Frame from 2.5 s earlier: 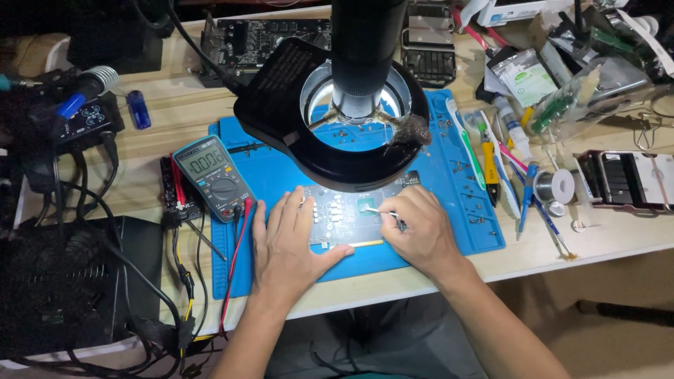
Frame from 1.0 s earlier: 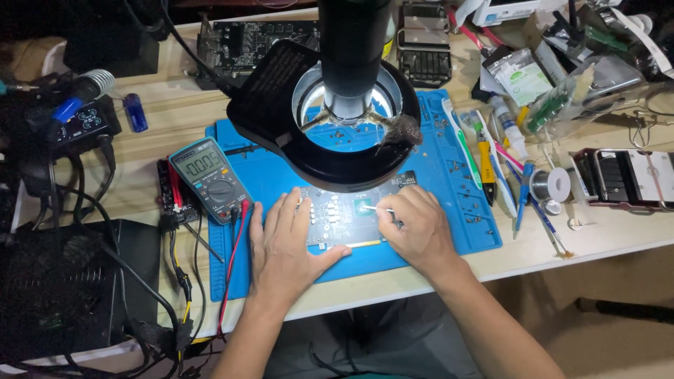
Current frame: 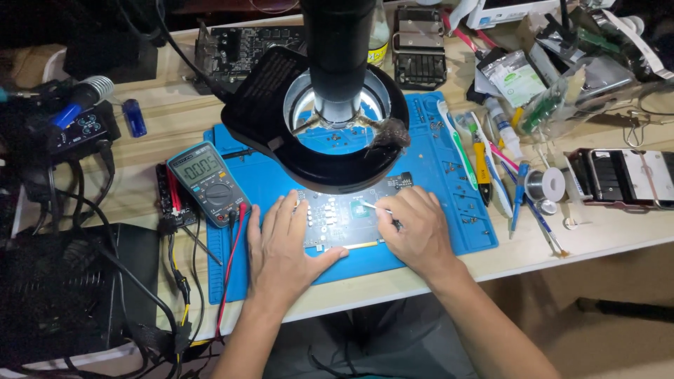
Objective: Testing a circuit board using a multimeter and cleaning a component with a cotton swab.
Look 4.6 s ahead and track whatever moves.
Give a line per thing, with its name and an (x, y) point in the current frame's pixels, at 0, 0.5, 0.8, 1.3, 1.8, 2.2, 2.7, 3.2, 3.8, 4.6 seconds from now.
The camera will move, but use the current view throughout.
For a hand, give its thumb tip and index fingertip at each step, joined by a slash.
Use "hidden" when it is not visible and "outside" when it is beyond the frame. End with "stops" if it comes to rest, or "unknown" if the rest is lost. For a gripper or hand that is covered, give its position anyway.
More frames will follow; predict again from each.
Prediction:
white cotton swab: (375, 207) (374, 206) (378, 207) (379, 210) (379, 213) (378, 213) (396, 189) (416, 182) (421, 192) (405, 189)
left hand: (346, 251)/(305, 204) (346, 251)/(305, 204) (347, 251)/(306, 205) (347, 252)/(306, 204) (347, 252)/(306, 204) (348, 252)/(306, 204) (344, 251)/(309, 203) (386, 197)/(387, 172) (374, 98)/(353, 61) (382, 63)/(349, 36)
right hand: (382, 209)/(380, 214) (381, 208)/(379, 212) (384, 209)/(379, 212) (385, 212)/(379, 213) (383, 213)/(380, 218) (383, 210)/(381, 217) (401, 193)/(399, 191) (421, 185)/(412, 194) (423, 184)/(420, 197) (416, 193)/(413, 190)

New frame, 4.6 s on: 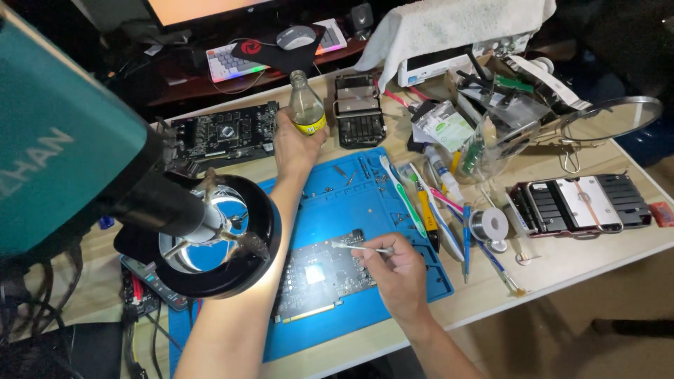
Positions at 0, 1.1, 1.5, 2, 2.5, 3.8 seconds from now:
white cotton swab: (356, 247) (391, 208) (377, 211) (386, 188) (377, 228) (332, 273)
glass bottle with yellow label: (306, 107) (348, 193) (345, 196) (339, 177) (304, 126) hidden
left hand: (327, 129)/(294, 111) (328, 204)/(327, 166) (328, 199)/(315, 157) (331, 192)/(307, 151) (331, 148)/(292, 126) (283, 319)/(251, 282)
right hand: (367, 250)/(365, 246) (411, 212)/(396, 200) (391, 216)/(390, 211) (402, 199)/(404, 196) (396, 239)/(396, 243) (351, 271)/(343, 270)

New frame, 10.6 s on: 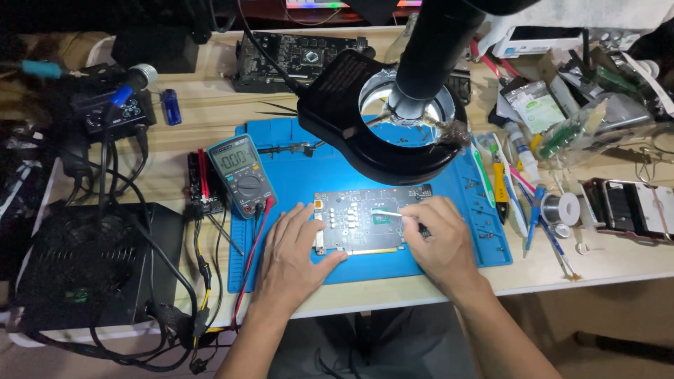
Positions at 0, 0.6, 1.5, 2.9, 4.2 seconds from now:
right hand: (410, 216)/(402, 213) (408, 213)/(399, 213) (422, 225)/(413, 228) (418, 224)/(411, 226) (407, 216)/(400, 217)

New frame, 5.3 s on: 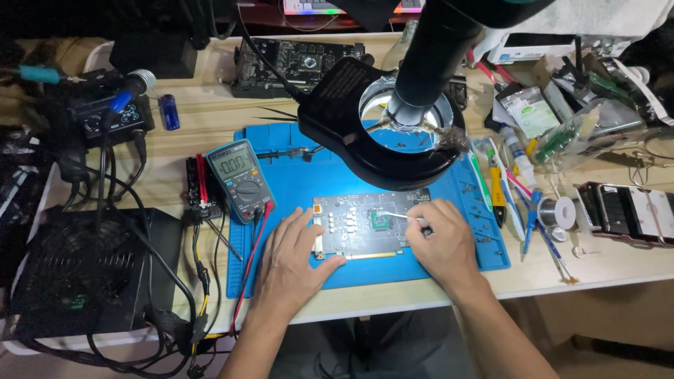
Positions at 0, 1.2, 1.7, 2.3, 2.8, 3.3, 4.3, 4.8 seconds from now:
white cotton swab: (396, 215) (432, 197) (461, 157) stops
white toothbrush: (508, 193) (508, 193) (503, 172) (492, 179) (404, 247) (403, 244) (407, 243) (466, 204)
right hand: (416, 221)/(409, 218) (449, 201)/(441, 200) (507, 185)/(510, 175) (492, 201)/(493, 182) (420, 259)/(411, 240) (420, 256)/(414, 236) (424, 256)/(419, 234) (477, 227)/(476, 206)

